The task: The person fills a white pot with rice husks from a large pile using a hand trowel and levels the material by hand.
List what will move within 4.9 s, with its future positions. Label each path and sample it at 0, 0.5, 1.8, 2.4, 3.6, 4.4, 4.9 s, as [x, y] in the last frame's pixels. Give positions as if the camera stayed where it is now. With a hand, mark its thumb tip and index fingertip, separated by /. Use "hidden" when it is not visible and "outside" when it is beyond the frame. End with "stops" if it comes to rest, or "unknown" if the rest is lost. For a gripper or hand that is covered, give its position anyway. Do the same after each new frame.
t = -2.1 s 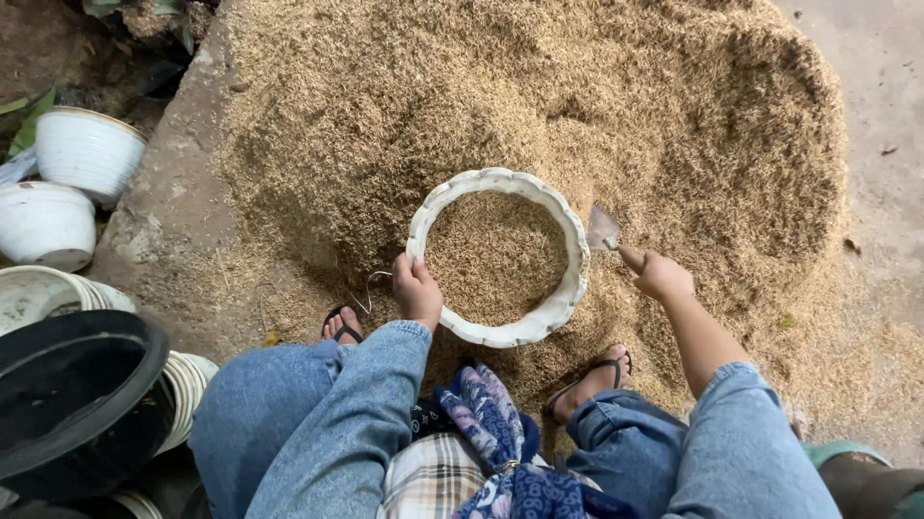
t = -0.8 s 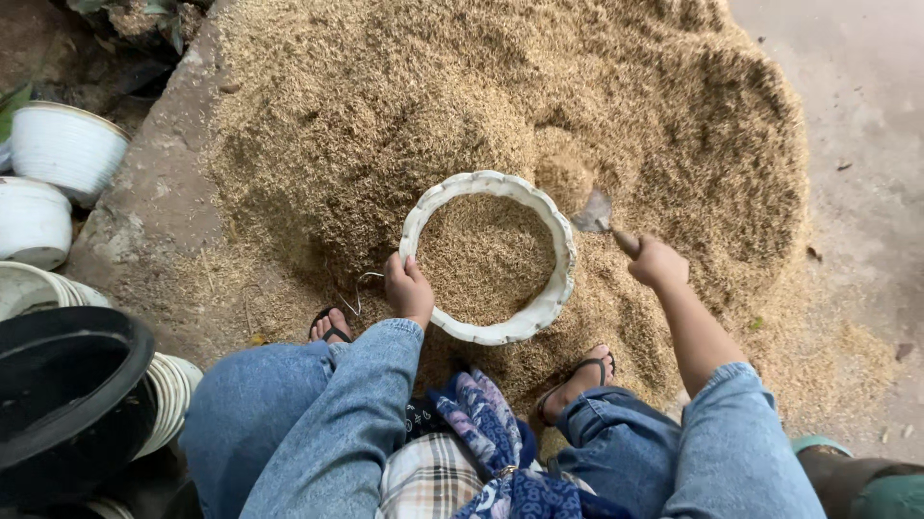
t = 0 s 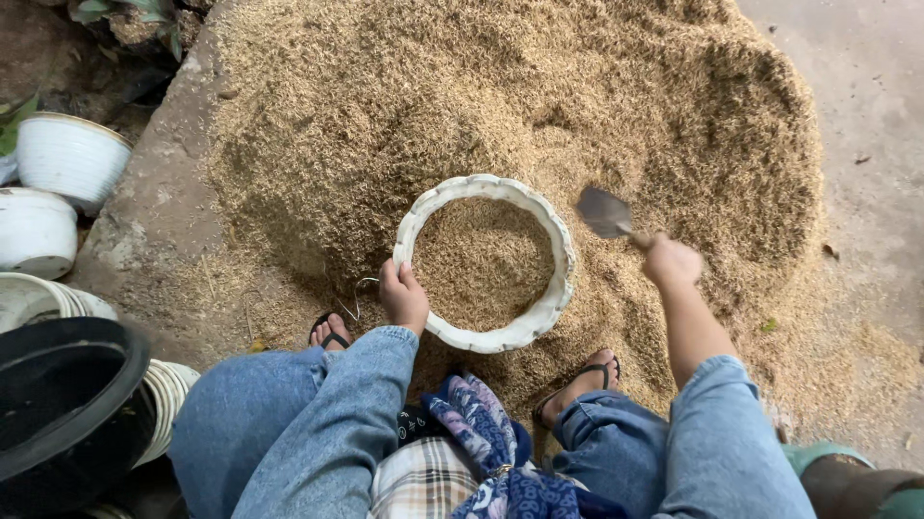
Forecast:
metal hand trowel with wooden handle: [615, 221] [637, 213] [627, 220] [587, 220] [579, 223] [638, 216] [596, 226]
right hand: [651, 261]/[657, 251] [671, 271]/[684, 254] [669, 285]/[679, 261] [611, 271]/[616, 258] [604, 277]/[609, 259] [673, 275]/[681, 263] [612, 279]/[626, 260]

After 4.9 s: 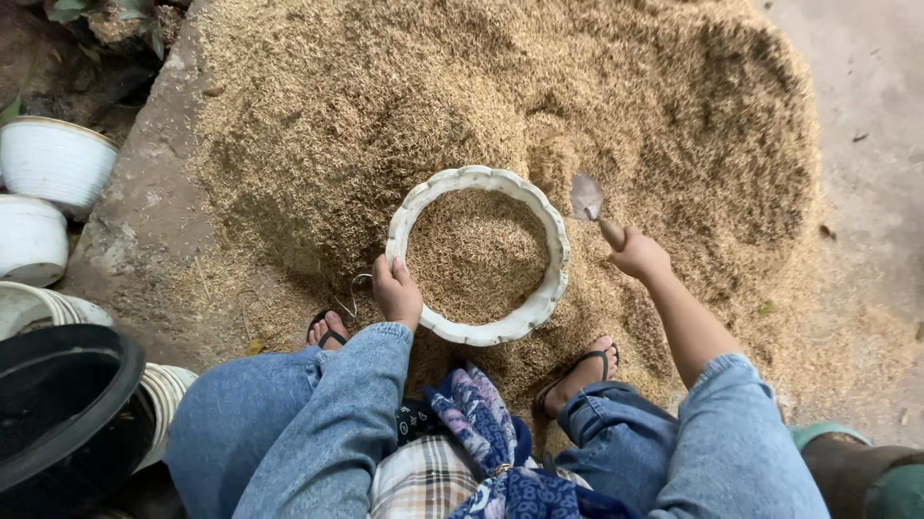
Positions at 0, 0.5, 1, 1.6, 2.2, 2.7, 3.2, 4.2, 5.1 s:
metal hand trowel with wooden handle: [591, 209] [597, 199] [570, 202] [593, 205] [567, 205] [591, 200] [575, 208] [600, 204] [603, 184]
right hand: [607, 261]/[621, 242] [637, 271]/[654, 254] [590, 248]/[598, 238] [639, 272]/[657, 257] [582, 258]/[592, 241] [632, 271]/[649, 252] [596, 253]/[601, 247] [619, 250]/[627, 235] [639, 266]/[648, 247]

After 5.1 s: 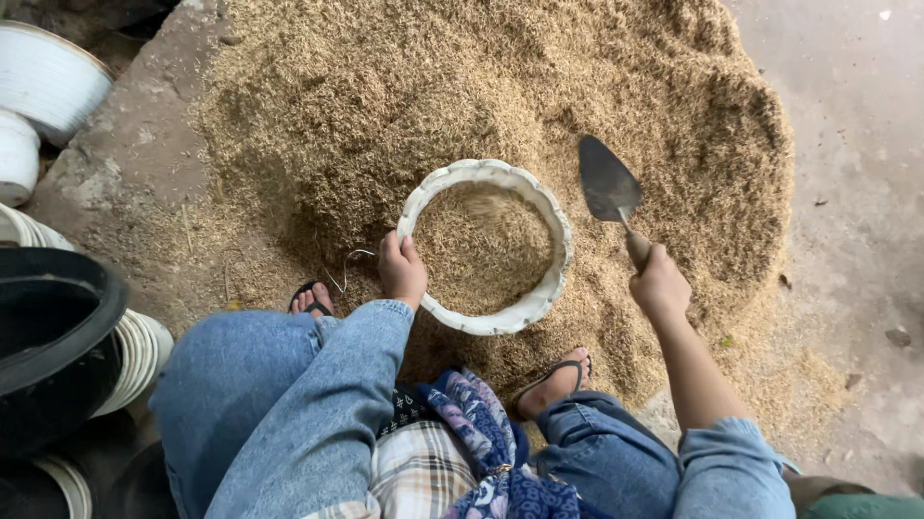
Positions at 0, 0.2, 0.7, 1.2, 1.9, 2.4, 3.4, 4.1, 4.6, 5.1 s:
metal hand trowel with wooden handle: [616, 198] [605, 221] [593, 218] [583, 259] [477, 300] [500, 270] [673, 337] [585, 320] [604, 263] [577, 289]
left hand: [407, 237]/[402, 235] [403, 237]/[399, 234] [405, 239]/[400, 237] [414, 244]/[412, 245] [417, 259]/[412, 251] [410, 256]/[406, 250] [408, 246]/[402, 234] stops
right hand: [639, 279]/[649, 263] [629, 273]/[633, 265] [602, 285]/[614, 265] [614, 332]/[624, 314] [515, 372]/[512, 335] [510, 352]/[527, 314] [716, 433]/[729, 418] [590, 360]/[600, 353] [622, 333]/[642, 306] [572, 334]/[587, 321]

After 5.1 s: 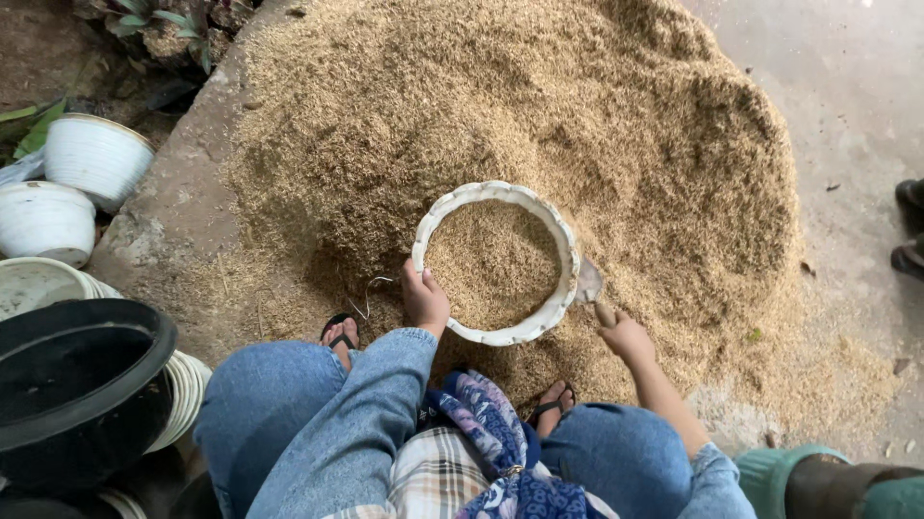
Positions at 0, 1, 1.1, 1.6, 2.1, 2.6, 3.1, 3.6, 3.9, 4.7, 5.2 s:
metal hand trowel with wooden handle: [591, 291] [591, 285] [606, 280] [656, 250] [597, 303] [616, 251] [593, 296] [606, 256] [619, 285] [624, 242] [584, 273]
right hand: [592, 335]/[605, 322] [592, 332]/[608, 317] [600, 330]/[617, 313] [653, 322]/[676, 299] [600, 352]/[608, 331] [632, 329]/[649, 297] [597, 346]/[605, 322] [630, 334]/[643, 297] [630, 336]/[636, 323] [637, 322]/[654, 288] [584, 324]/[592, 298]

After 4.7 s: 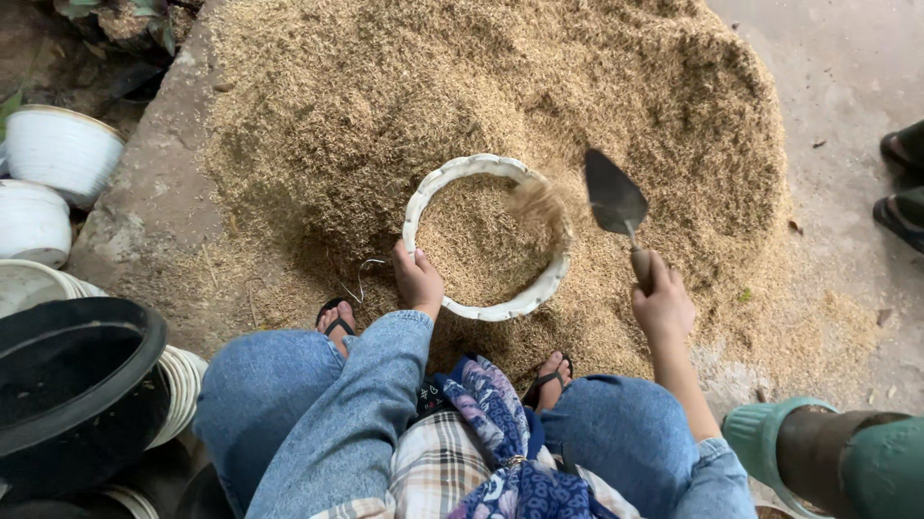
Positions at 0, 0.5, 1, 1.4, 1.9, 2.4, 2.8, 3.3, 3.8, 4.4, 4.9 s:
metal hand trowel with wooden handle: [621, 211] [581, 244] [606, 207] [593, 282] [628, 225] [620, 244] [587, 249] [608, 208] [569, 224] [616, 199] [572, 229]
right hand: [636, 290]/[652, 256] [582, 295]/[589, 269] [627, 284]/[642, 248] [599, 334]/[604, 310] [624, 295]/[642, 261] [628, 295]/[635, 279] [589, 296]/[599, 269] [622, 289]/[636, 254] [572, 276]/[581, 255] [627, 278]/[645, 250] [576, 281]/[584, 256]

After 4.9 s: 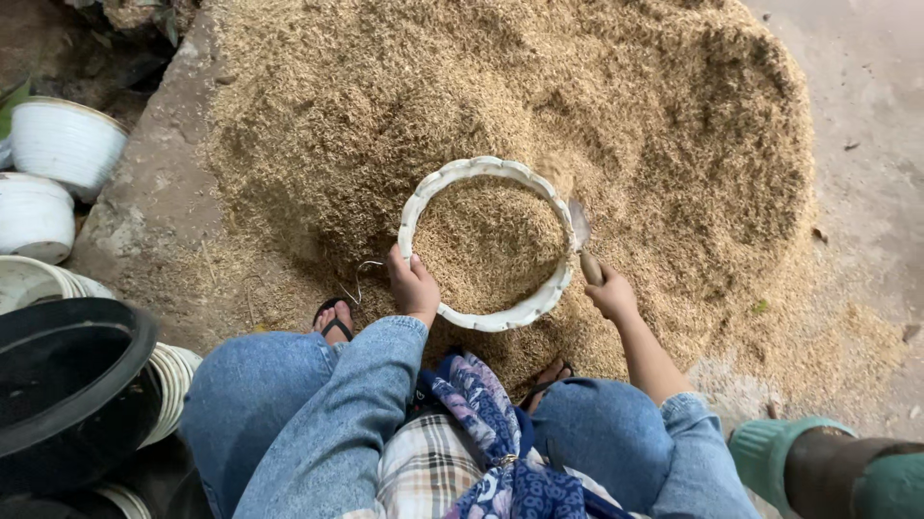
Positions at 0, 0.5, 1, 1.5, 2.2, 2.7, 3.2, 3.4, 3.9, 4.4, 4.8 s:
metal hand trowel with wooden handle: [580, 236] [635, 250] [561, 240] [535, 271] [544, 234] [552, 257] [609, 227] [572, 246] [512, 288] [545, 256] [605, 331]
left hand: [413, 256]/[399, 244] [419, 255]/[408, 245] [417, 257]/[415, 255] stops
right hand: [582, 291]/[592, 265] [641, 329]/[663, 282] [588, 333]/[591, 283] [591, 350]/[579, 307] [584, 311]/[576, 276] [607, 330]/[599, 294] [616, 325]/[638, 284] [592, 337]/[608, 295] [569, 363]/[562, 316] [579, 342]/[587, 303] [613, 353]/[629, 370]

